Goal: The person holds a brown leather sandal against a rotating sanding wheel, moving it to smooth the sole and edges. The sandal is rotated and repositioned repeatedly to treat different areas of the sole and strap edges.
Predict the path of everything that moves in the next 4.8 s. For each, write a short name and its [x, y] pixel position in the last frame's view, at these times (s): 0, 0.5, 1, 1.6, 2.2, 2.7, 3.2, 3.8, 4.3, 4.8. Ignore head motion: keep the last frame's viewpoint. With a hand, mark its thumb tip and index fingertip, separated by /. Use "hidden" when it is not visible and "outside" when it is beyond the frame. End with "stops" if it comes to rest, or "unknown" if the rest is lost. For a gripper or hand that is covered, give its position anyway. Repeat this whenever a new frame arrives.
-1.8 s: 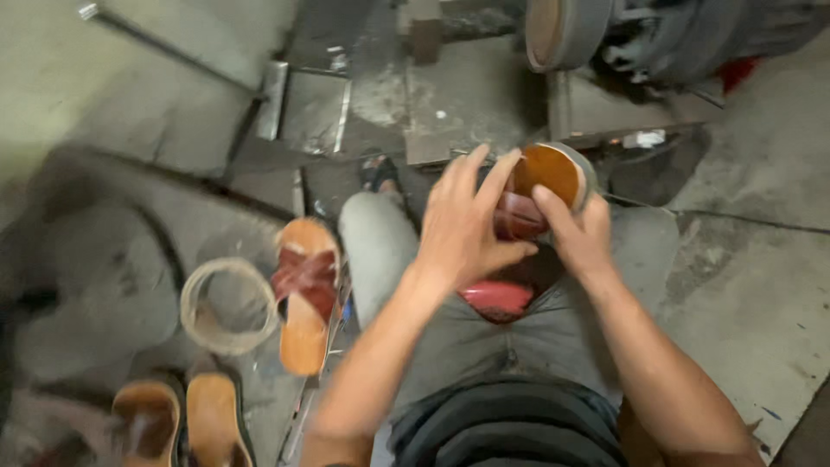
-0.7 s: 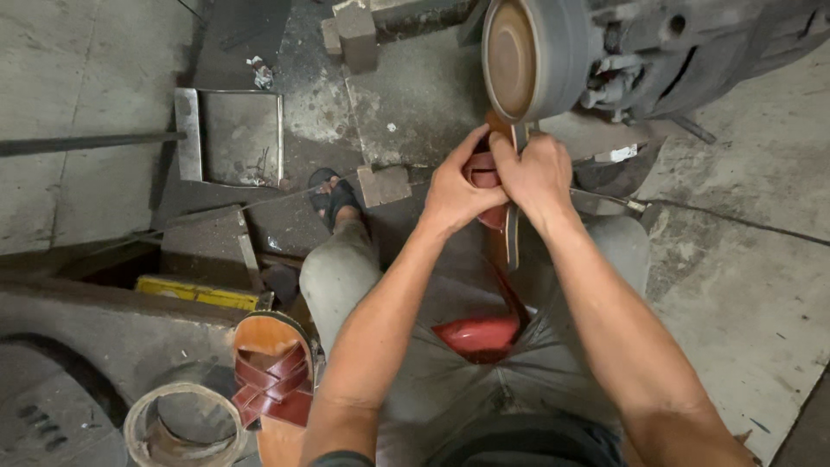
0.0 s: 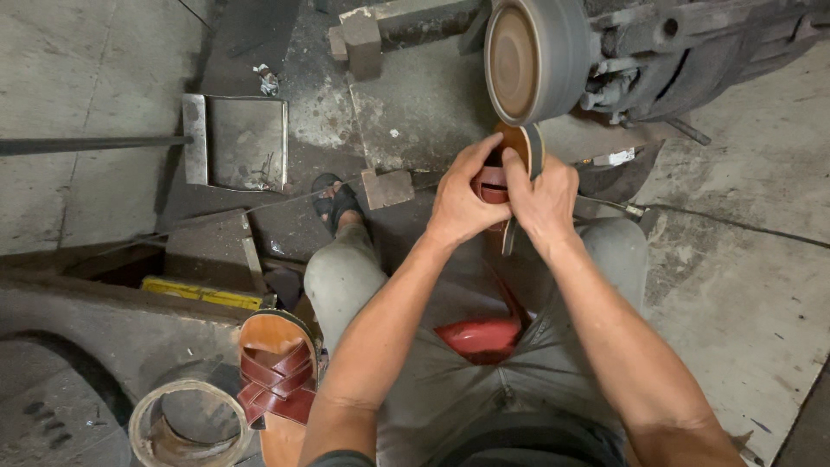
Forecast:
left hand: [519, 204]/[503, 132] [518, 212]/[514, 145] [521, 197]/[499, 140] [528, 192]/[502, 135] [531, 204]/[507, 135] [532, 206]/[513, 136] [520, 212]/[517, 149] [516, 200]/[495, 129] [516, 197]/[504, 140] [510, 192]/[516, 149]
right hand: [513, 152]/[520, 177] [518, 165]/[525, 174] [492, 145]/[514, 174] [505, 137]/[522, 162] [516, 148]/[527, 177] [522, 156]/[531, 175] [517, 163]/[528, 178] [504, 138]/[515, 157] [511, 150]/[519, 171] [517, 162]/[524, 172]

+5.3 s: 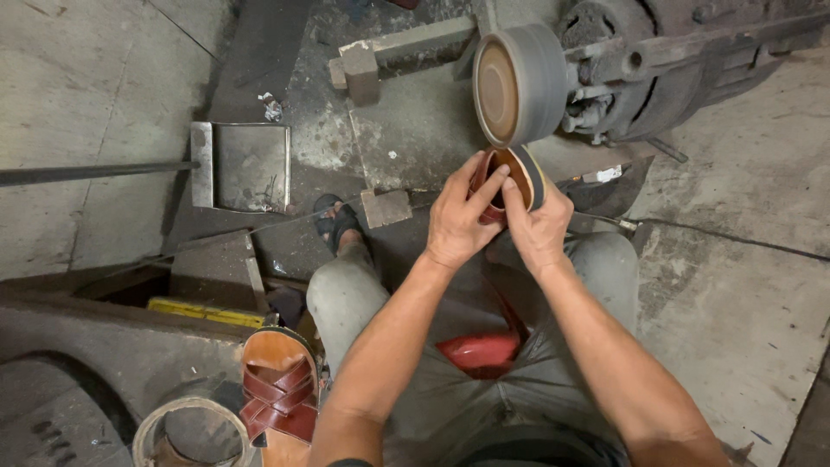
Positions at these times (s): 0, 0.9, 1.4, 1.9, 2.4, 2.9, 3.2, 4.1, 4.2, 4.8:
brown leather sandal: [507, 187] [500, 191] [506, 187] [492, 191] [495, 186] [507, 191] [500, 188] [487, 176] stops
left hand: [501, 205]/[509, 170] [509, 208]/[494, 159] [501, 210]/[506, 173] [504, 211]/[480, 154] [504, 215]/[489, 162] [506, 212]/[513, 183] [488, 214]/[482, 164] [482, 198]/[480, 157] [485, 195]/[488, 162] [488, 201]/[473, 147]
right hand: [509, 178]/[515, 188] [500, 167]/[511, 188] [509, 184]/[516, 190] [489, 157]/[505, 176] [497, 170]/[505, 184] [509, 197]/[518, 188] [490, 188]/[501, 190] [491, 176]/[501, 187] [494, 183]/[503, 190] [490, 163]/[504, 178]

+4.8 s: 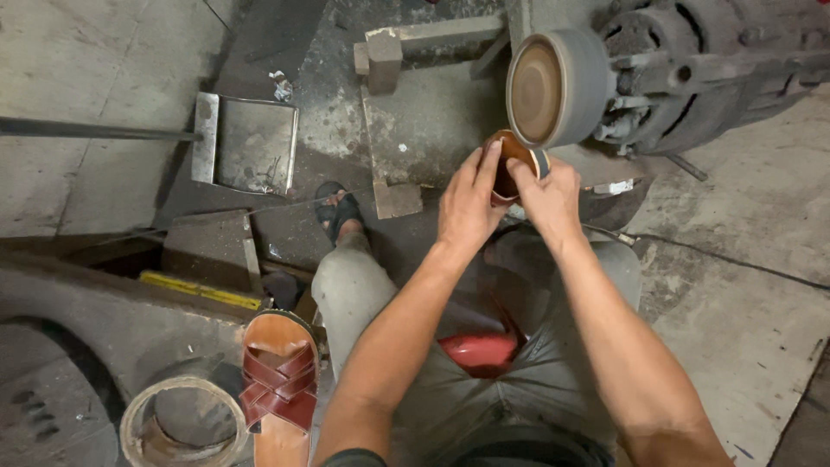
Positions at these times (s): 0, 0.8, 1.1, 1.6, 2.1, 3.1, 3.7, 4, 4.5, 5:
brown leather sandal: [511, 171] [509, 182] [500, 169] [511, 174] [510, 179] [510, 176] [483, 166] [489, 167] [486, 165] [507, 174]
left hand: [505, 201]/[498, 145] [506, 217]/[491, 158] [504, 204]/[482, 147] [503, 208]/[494, 151] [503, 197]/[513, 161] [504, 162]/[497, 166] [479, 157]/[476, 159] [483, 160]/[482, 161] [480, 159]/[480, 159] [499, 171]/[499, 169]
right hand: [511, 163]/[523, 180] [509, 172]/[516, 181] [500, 154]/[516, 182] [512, 167]/[518, 185] [522, 180]/[528, 186] [527, 201]/[535, 191] [497, 156]/[508, 175] [504, 160]/[517, 181] [503, 157]/[517, 176] [522, 173]/[531, 190]

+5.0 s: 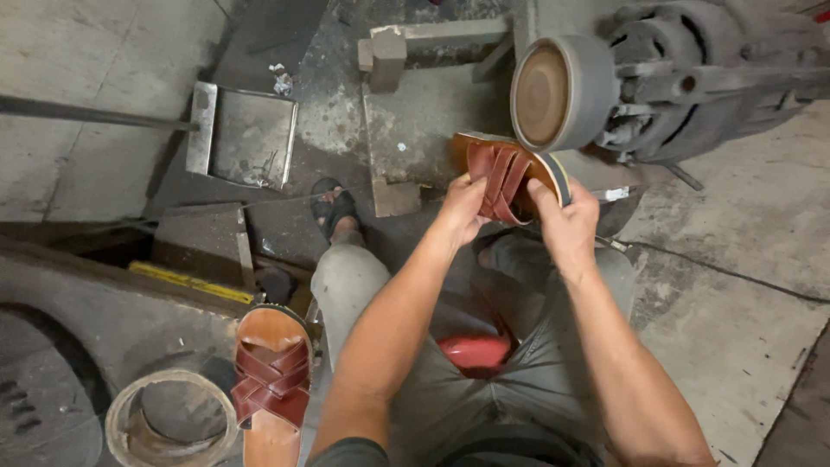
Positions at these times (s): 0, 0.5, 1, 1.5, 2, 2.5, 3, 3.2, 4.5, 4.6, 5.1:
brown leather sandal: [510, 176] [487, 170] [493, 172] [508, 175] [521, 179] [492, 170] [494, 166] [498, 168] [520, 181] [509, 175] [486, 165]
left hand: [501, 173]/[500, 171] [476, 166]/[478, 167] [483, 166]/[485, 166] [495, 171]/[494, 168] [512, 175]/[506, 172] [469, 142]/[477, 153] [470, 139]/[478, 149] [476, 139]/[483, 152] [500, 153]/[504, 162] [487, 148]/[492, 155] [462, 138]/[470, 148]
right hand: [526, 176]/[534, 193] [497, 160]/[506, 178] [512, 166]/[518, 190] [526, 189]/[530, 202] [543, 211]/[549, 217] [512, 174]/[521, 190] [516, 171]/[527, 187] [517, 174]/[525, 193] [543, 205]/[554, 221] [531, 195]/[542, 211] [506, 167]/[517, 183]

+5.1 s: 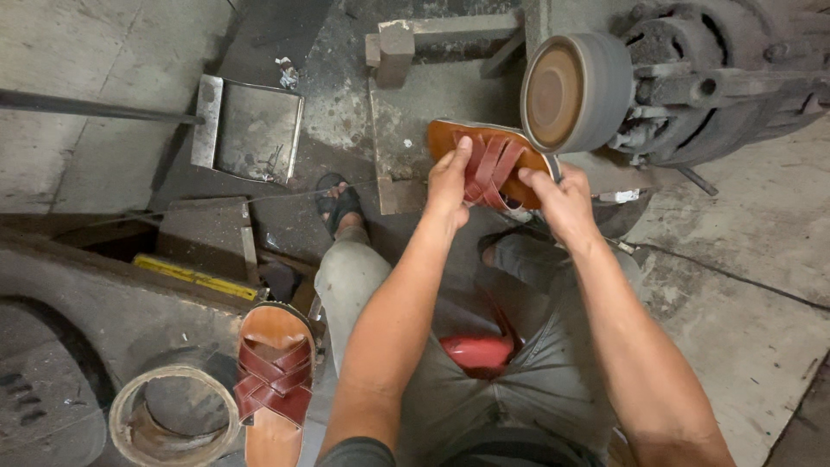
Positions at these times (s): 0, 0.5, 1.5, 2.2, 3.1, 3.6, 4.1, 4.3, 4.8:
brown leather sandal: [494, 165] [507, 169] [533, 181] [508, 170] [538, 182] [527, 177] [532, 179] [542, 184] [509, 177]
left hand: [470, 137]/[478, 147] [484, 139]/[490, 152] [518, 149]/[519, 166] [486, 141]/[491, 152] [522, 153]/[522, 168] [506, 147]/[510, 161] [516, 148]/[518, 162] [524, 157]/[526, 169] [486, 148]/[493, 162]
right hand: [514, 167]/[525, 184] [531, 183]/[538, 199] [557, 214]/[564, 231] [529, 186]/[543, 208] [562, 217]/[570, 237] [551, 199]/[562, 221] [552, 209]/[562, 228] [556, 215]/[566, 235] [531, 182]/[545, 207]

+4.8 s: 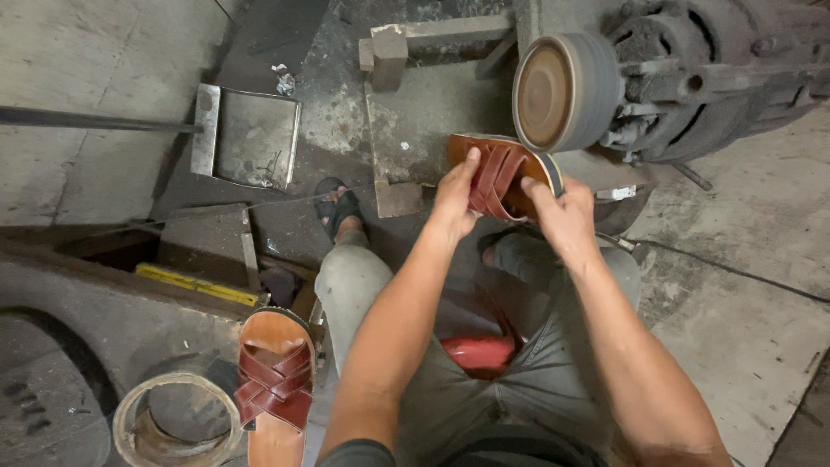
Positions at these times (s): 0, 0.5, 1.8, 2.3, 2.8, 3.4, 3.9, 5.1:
brown leather sandal: [503, 176] [512, 175] [493, 170] [488, 163] [500, 172] [515, 173] [517, 176] [535, 182]
left hand: [479, 148]/[487, 162] [488, 147]/[495, 159] [465, 150]/[475, 163] [460, 148]/[471, 159] [471, 148]/[480, 159] [491, 146]/[498, 156] [493, 150]/[499, 162] [519, 161]/[521, 177]
right hand: [525, 181]/[540, 206] [534, 188]/[546, 213] [508, 164]/[523, 191] [507, 154]/[526, 191] [519, 170]/[532, 198] [539, 194]/[541, 199] [538, 195]/[547, 214] [560, 222]/[564, 234]

